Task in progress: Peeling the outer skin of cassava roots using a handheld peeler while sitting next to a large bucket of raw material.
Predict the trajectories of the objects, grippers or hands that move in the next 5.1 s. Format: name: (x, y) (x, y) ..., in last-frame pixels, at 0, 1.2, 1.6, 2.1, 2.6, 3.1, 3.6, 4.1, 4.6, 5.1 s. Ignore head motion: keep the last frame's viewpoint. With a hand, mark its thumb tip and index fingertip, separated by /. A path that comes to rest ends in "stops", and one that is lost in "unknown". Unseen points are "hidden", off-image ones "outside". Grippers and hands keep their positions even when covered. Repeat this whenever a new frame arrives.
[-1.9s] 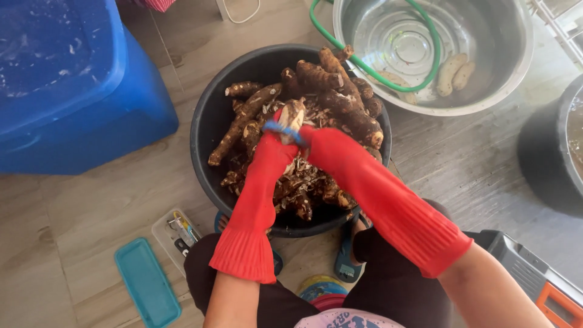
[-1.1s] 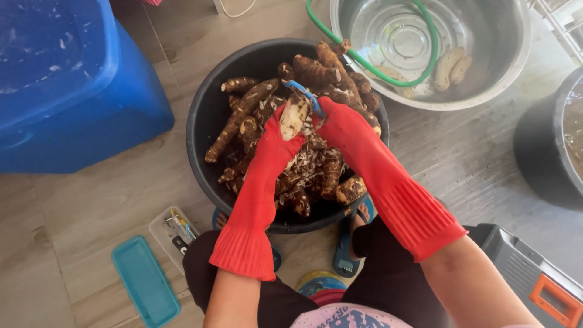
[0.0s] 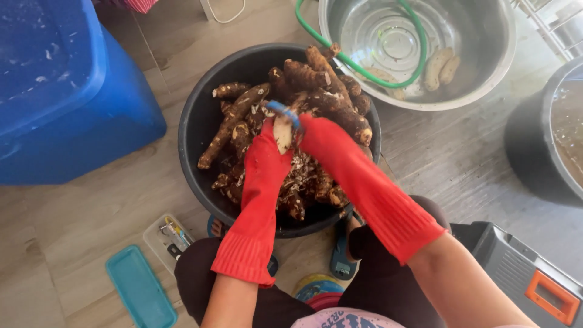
blue handheld peeler: (286, 112) (294, 104) (296, 102) (278, 130) (289, 118) (298, 109) (289, 125) (286, 132) (285, 127) (292, 116)
partly peeled cassava root: (283, 137) (284, 139) (286, 136) (281, 140) (287, 142) (289, 142) (286, 146) (284, 148) (289, 151) (284, 143)
left hand: (294, 143)/(277, 122) (298, 139)/(281, 127) (306, 147)/(293, 119) (295, 148)/(276, 133) (300, 162)/(285, 142) (306, 155)/(278, 132) (296, 155)/(282, 145) (294, 153)/(280, 149) (279, 145)/(280, 156) (290, 148)/(281, 142)
right hand: (302, 141)/(303, 128) (310, 134)/(311, 128) (309, 129)/(310, 120) (297, 150)/(298, 140) (306, 148)/(304, 140) (309, 138)/(316, 129) (301, 149)/(305, 138) (300, 148)/(304, 138) (301, 154)/(304, 145) (300, 144)/(307, 136)

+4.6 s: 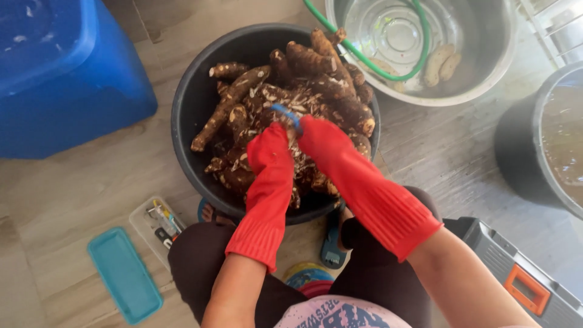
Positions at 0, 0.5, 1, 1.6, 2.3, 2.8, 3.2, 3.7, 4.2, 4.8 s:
blue handheld peeler: (288, 114) (296, 102) (285, 115) (287, 124) (286, 130) (293, 119) (301, 100) (290, 120) (289, 143) (273, 139)
partly peeled cassava root: (290, 138) (286, 130) (288, 128) (287, 130) (284, 138) (286, 138) (291, 145) (285, 158) (282, 158) (265, 174)
left hand: (279, 132)/(280, 143) (293, 135)/(283, 128) (281, 131)/(278, 139) (300, 144)/(278, 131) (296, 133)/(287, 130) (310, 118)/(305, 116) (299, 111)/(303, 124) (267, 129)/(290, 142) (261, 133)/(275, 145) (250, 150)/(251, 154)
right hand: (303, 142)/(305, 134) (302, 132)/(310, 124) (303, 134)/(309, 124) (298, 140)/(305, 129) (298, 145)/(304, 137) (300, 147)/(304, 137) (301, 121)/(309, 112) (302, 143)/(300, 128) (296, 164)/(301, 154) (280, 168)/(282, 157)

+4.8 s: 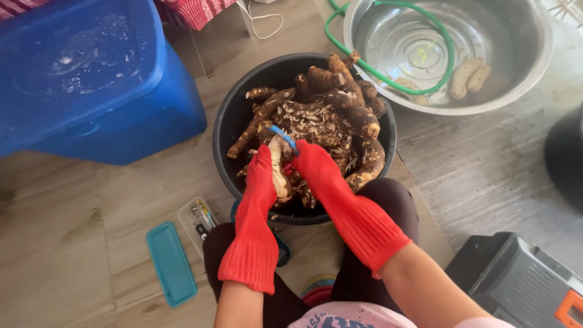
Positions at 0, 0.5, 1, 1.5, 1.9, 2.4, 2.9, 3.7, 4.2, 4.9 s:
blue handheld peeler: (286, 138) (295, 129) (316, 135) (322, 105) (310, 126) (303, 127) (308, 126) (303, 116) (313, 101) (319, 93)
partly peeled cassava root: (278, 169) (279, 160) (308, 138) (313, 130) (300, 106) (292, 101) (302, 106) (291, 101) (287, 102) (284, 93)
left hand: (264, 145)/(268, 152) (281, 133)/(292, 135) (292, 119)/(313, 114) (290, 121)/(302, 110) (271, 93)/(302, 94) (272, 82)/(306, 92) (282, 92)/(311, 98) (270, 82)/(284, 89) (281, 83)/(277, 90) (267, 79)/(284, 75)
right hand: (291, 163)/(295, 155) (297, 150)/(302, 146) (320, 153)/(324, 148) (322, 128)/(330, 121) (319, 146)/(324, 138) (311, 145)/(319, 136) (321, 148)/(319, 133) (314, 129)/(317, 118) (314, 123)/(323, 123) (319, 116)/(326, 114)

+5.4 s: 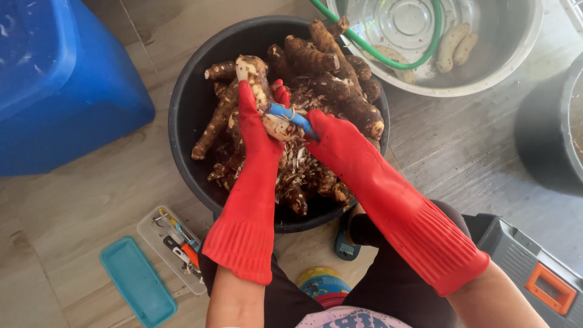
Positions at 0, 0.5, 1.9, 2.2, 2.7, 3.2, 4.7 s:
blue handheld peeler: (292, 117) (302, 109) (307, 100) (297, 112) (302, 98) (305, 96) (312, 96)
partly peeled cassava root: (265, 100) (278, 100) (289, 117) (291, 126) (298, 129) (303, 130) (301, 138)
left hand: (242, 84)/(268, 80) (259, 86)/(292, 88) (274, 99)/(305, 96) (278, 102)/(305, 106) (269, 110)/(305, 111) (276, 102)/(307, 109) (314, 125)/(297, 121)
right hand: (310, 141)/(311, 122) (310, 140)/(314, 128) (319, 120)/(320, 108) (312, 132)/(311, 124) (318, 133)/(320, 130) (308, 123)/(311, 116) (317, 128)/(318, 124)

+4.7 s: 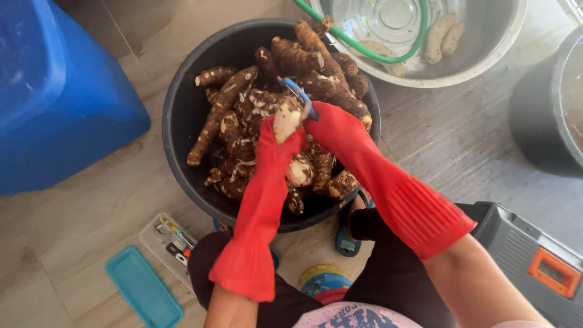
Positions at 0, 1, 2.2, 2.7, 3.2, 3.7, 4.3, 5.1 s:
blue handheld peeler: (300, 95) (287, 103) (307, 85) (294, 97) (295, 103) (299, 97) (290, 91) (284, 97)
partly peeled cassava root: (291, 137) (285, 134) (281, 129) (280, 124) (283, 126) (281, 122) (268, 120) (275, 119)
left hand: (303, 123)/(287, 120) (296, 128)/(284, 117) (292, 132)/(278, 112) (289, 119)/(289, 106) (279, 113)/(278, 112) (287, 116)/(280, 105) (301, 117)/(264, 103) (304, 127)/(272, 108)
right hand: (306, 126)/(308, 123) (301, 134)/(310, 121) (313, 115)/(323, 117) (308, 126)/(315, 126) (302, 127)/(310, 118) (306, 124)/(315, 117) (300, 120)/(309, 115) (297, 126)/(304, 117)

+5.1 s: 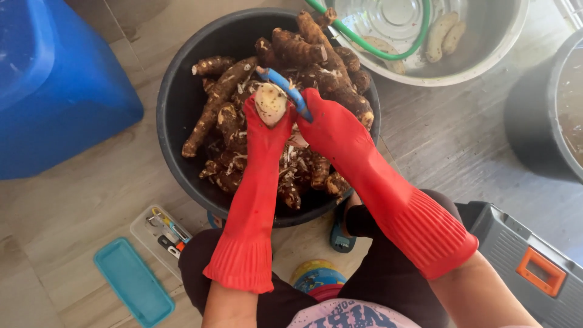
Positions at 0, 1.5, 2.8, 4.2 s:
blue handheld peeler: (287, 88) (303, 88) (281, 129) (287, 113)
partly peeled cassava root: (276, 112) (293, 149) (268, 131) (265, 128)
left hand: (305, 121)/(273, 100) (268, 113)/(303, 133) (252, 103)/(296, 123) (254, 102)/(293, 115)
right hand: (299, 119)/(307, 110) (311, 115)/(315, 107) (292, 154)/(294, 144) (297, 136)/(304, 124)

